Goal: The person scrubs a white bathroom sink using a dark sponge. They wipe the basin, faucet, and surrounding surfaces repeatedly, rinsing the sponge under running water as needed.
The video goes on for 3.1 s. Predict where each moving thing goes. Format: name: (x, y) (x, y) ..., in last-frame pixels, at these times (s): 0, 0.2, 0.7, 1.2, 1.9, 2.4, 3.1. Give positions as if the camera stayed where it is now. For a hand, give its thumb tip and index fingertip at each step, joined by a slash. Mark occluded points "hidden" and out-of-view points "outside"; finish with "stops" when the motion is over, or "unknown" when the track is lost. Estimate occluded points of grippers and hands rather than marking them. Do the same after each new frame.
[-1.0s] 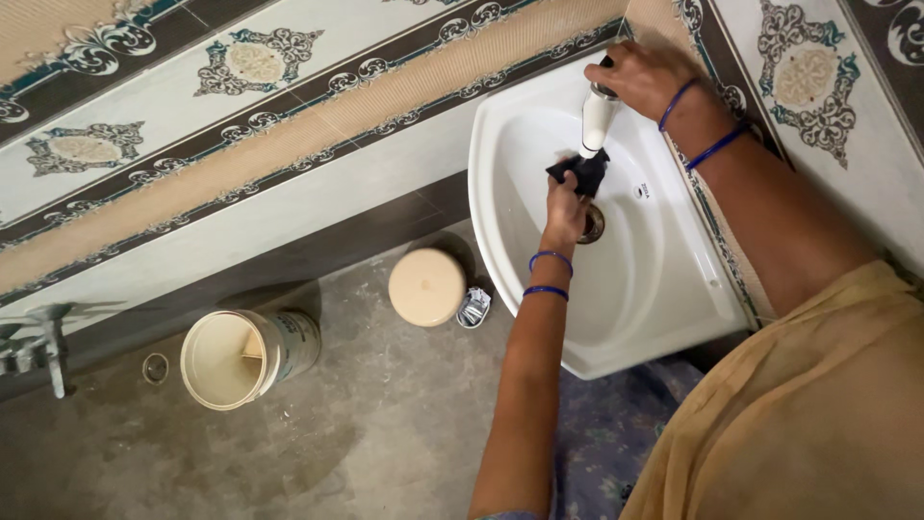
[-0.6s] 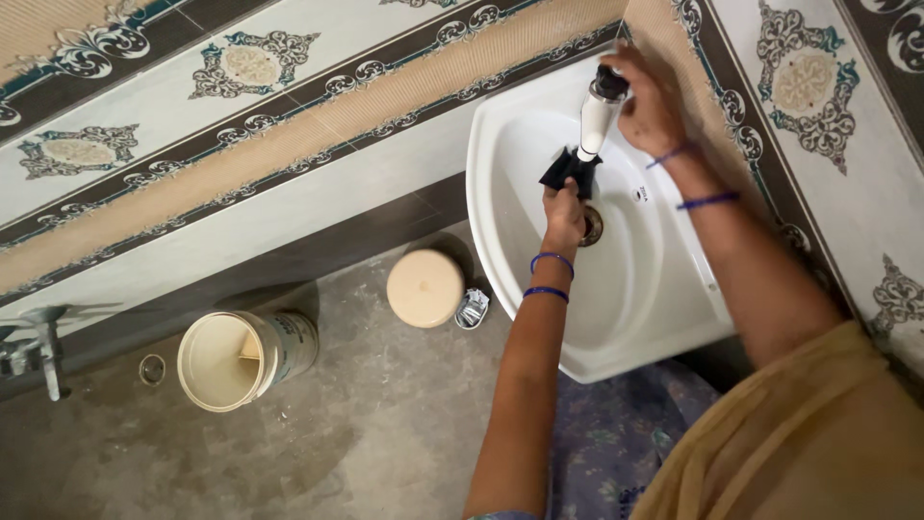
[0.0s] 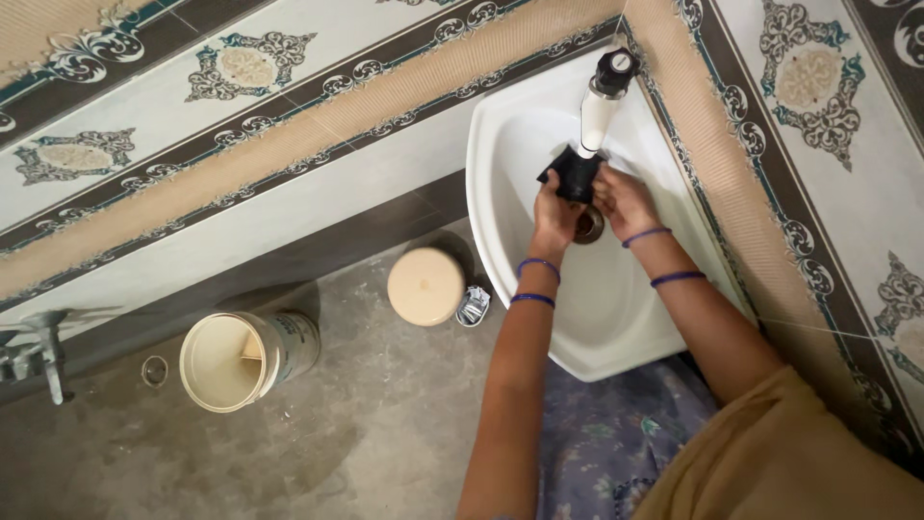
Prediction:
dark sponge: (573, 173) (566, 176) (579, 165) (581, 164) (539, 185) (516, 175) (484, 172)
left hand: (551, 172)/(566, 167) (548, 166)/(554, 154) (569, 162)/(572, 152) (567, 166)/(566, 159) (538, 192)/(530, 189) (515, 185)/(506, 180) (485, 184)/(476, 183)
right hand: (602, 169)/(600, 176) (587, 164)/(588, 163) (584, 149)/(579, 151) (587, 162)/(585, 146) (584, 148)/(577, 146) (548, 137)/(544, 128) (465, 136)/(485, 94)

